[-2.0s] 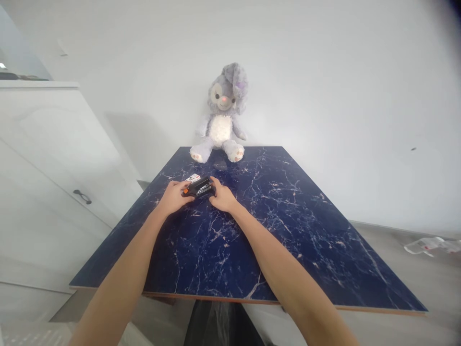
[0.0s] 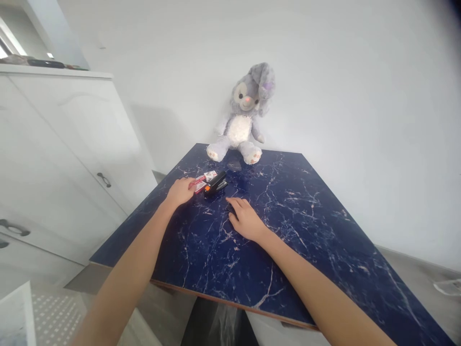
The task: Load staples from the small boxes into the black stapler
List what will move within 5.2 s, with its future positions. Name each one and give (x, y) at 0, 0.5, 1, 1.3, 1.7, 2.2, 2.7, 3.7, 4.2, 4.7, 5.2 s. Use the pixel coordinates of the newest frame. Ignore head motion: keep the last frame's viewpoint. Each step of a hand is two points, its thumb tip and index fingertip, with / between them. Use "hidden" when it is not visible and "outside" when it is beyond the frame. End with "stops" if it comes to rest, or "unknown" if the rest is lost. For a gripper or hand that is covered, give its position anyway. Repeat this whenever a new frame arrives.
black stapler with orange button: (215, 185) (216, 185) (212, 188) (212, 190) (212, 191) (220, 195) (248, 214) (253, 212) (257, 215) (264, 218) (264, 218)
small white box with black markings: (211, 175) (211, 175) (211, 175) (211, 175) (216, 176) (217, 184) (270, 209) (267, 202) stops
red and white staple box: hidden hidden hidden hidden hidden hidden hidden (220, 205) (218, 208) (220, 196) (222, 198)
left hand: (196, 186)/(197, 181) (196, 184)/(197, 180) (200, 185)/(202, 179) (195, 182)/(194, 177) (199, 183)/(201, 178) (217, 204)/(218, 189) (230, 205)/(235, 196) (231, 208)/(234, 200) (229, 206)/(231, 198) (226, 203)/(227, 189) (228, 202)/(233, 192)
right hand: (233, 214)/(225, 199) (218, 194)/(227, 172) (220, 194)/(223, 176) (230, 179)/(225, 169) (221, 180)/(213, 173) (235, 193)/(223, 189) (275, 219)/(268, 207) (265, 224)/(265, 222) (267, 223)/(267, 222) (278, 207)/(273, 206) (274, 210)/(269, 204)

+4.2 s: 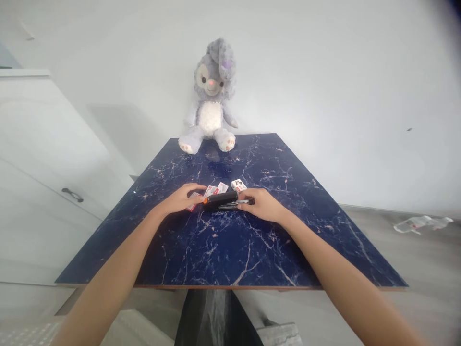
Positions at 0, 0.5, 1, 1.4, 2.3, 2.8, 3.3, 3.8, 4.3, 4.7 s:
red and white staple box: (222, 188) (222, 188) (222, 188) (222, 188) (222, 188) (215, 180) (235, 190) (217, 181) (217, 184) (221, 186)
red and white staple box: (194, 201) (193, 188) (195, 190) hidden hidden hidden hidden hidden hidden hidden
left hand: (203, 197)/(207, 189) (199, 195)/(200, 180) (201, 193)/(205, 182) (207, 194)/(213, 186) (207, 192)/(208, 185) (215, 177)/(209, 175) (227, 191)/(226, 191) (207, 177)/(209, 180) (217, 184)/(211, 188) (220, 187)/(213, 184)
right hand: (241, 205)/(242, 204) (246, 188)/(243, 188) (243, 192)/(238, 187) (244, 193)/(236, 193) (244, 193)/(237, 191) (245, 191)/(242, 181) (240, 197)/(235, 180) (238, 196)/(237, 180) (240, 194)/(238, 192) (242, 191)/(241, 192)

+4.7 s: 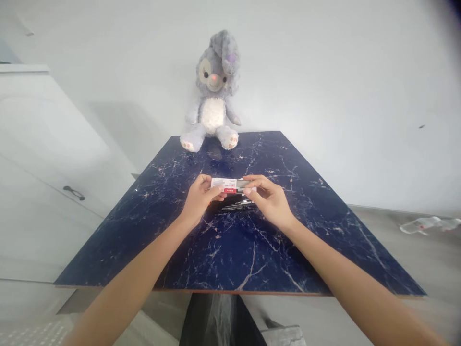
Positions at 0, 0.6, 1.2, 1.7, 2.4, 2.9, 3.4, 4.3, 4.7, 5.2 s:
red and white staple box: (225, 185) (224, 185) (228, 199) (215, 196) (226, 190) stops
strip of metal staples: (243, 184) (254, 175) (247, 188) (251, 179) (248, 188) (245, 200) (246, 202) (246, 200) (245, 200) hidden
left hand: (223, 187)/(215, 183) (224, 186)/(218, 181) (237, 204)/(235, 185) (225, 195)/(225, 189) (205, 180)/(212, 173) (217, 190)/(224, 189) (214, 188)/(223, 188) (213, 185)/(217, 189) stops
right hand: (246, 191)/(246, 192) (256, 178)/(256, 177) (244, 192)/(246, 189) (252, 182)/(253, 184) (248, 190)/(249, 188) (249, 202)/(248, 202) (250, 204)/(249, 202) (250, 199)/(248, 201) (250, 203)/(249, 203) (251, 203)/(248, 204)

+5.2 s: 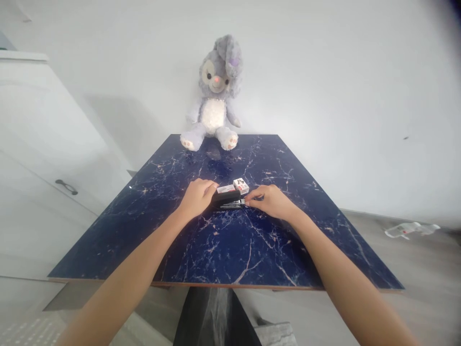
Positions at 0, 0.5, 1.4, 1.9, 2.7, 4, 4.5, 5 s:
red and white staple box: hidden hidden hidden hidden hidden (211, 194) (220, 214) (220, 214)
left hand: (215, 185)/(219, 190) (217, 187)/(221, 192) (211, 209)/(217, 192) (212, 208)/(218, 192) (212, 211)/(221, 195) (214, 204)/(217, 184) (219, 199)/(224, 190) (220, 195)/(225, 190)
right hand: (249, 202)/(246, 203) (248, 202)/(244, 203) (254, 200)/(251, 201) (245, 204)/(241, 198) (245, 205)/(244, 205) (246, 197)/(239, 192) (244, 198)/(238, 193) (245, 199)/(238, 197)

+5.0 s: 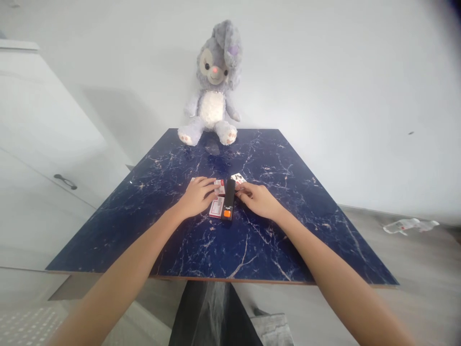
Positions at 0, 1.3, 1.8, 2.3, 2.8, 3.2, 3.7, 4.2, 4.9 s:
black stapler with orange button: (229, 200) (228, 200) (229, 200) (229, 200) (233, 202) (238, 201) (237, 207) (237, 199) (238, 202)
small white box with black markings: (238, 179) (238, 179) (238, 179) (236, 179) (233, 178) (236, 175) (225, 176) (223, 188) (222, 189)
red and white staple box: (219, 187) (216, 205) hidden hidden hidden hidden hidden hidden hidden
red and white staple box: hidden (189, 182) (214, 203) (216, 203) (221, 206) (225, 201) (225, 209) stops
left hand: (216, 191)/(222, 186) (199, 190)/(200, 170) (213, 216)/(222, 185) (218, 220)/(221, 179) (221, 224)/(228, 183) (225, 219)/(223, 182) (217, 200)/(222, 194) (216, 197)/(220, 188) (220, 206)/(222, 197)
right hand: (242, 194)/(235, 193) (243, 197)/(234, 195) (243, 195)/(236, 193) (244, 191)/(240, 176) (242, 189)/(237, 181) (236, 182)/(236, 174) (227, 181)/(228, 173) (236, 173)/(232, 178) (237, 174)/(226, 181)

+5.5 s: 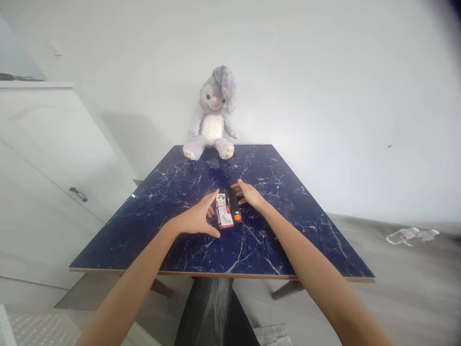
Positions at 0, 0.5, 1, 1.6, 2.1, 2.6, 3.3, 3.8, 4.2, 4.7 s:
black stapler with orange button: (234, 206) (234, 205) (234, 205) (234, 205) (236, 206) (236, 205) (276, 194) (284, 185) stops
small white box with black markings: (221, 199) (223, 197) (222, 196) (222, 196) (222, 198) (223, 197) (263, 185) (269, 178) stops
red and white staple box: (225, 216) (227, 213) (226, 214) (227, 213) (227, 214) (227, 212) (264, 196) (273, 189) stops
left hand: (219, 235)/(218, 190) (228, 227)/(226, 192) (227, 220)/(228, 212) (228, 223)/(226, 215) (222, 209)/(219, 204) (229, 226)/(222, 193) (267, 211)/(266, 187) (277, 200)/(275, 184) (276, 202)/(273, 178) (279, 201)/(275, 179)
right hand: (237, 178)/(230, 188) (234, 183)/(230, 191) (234, 189)/(230, 194) (234, 190)/(230, 194) (234, 190)/(230, 194) (235, 183)/(234, 195) (275, 199)/(272, 196) (285, 190)/(281, 186) (287, 187)/(284, 182) (286, 187)/(285, 182)

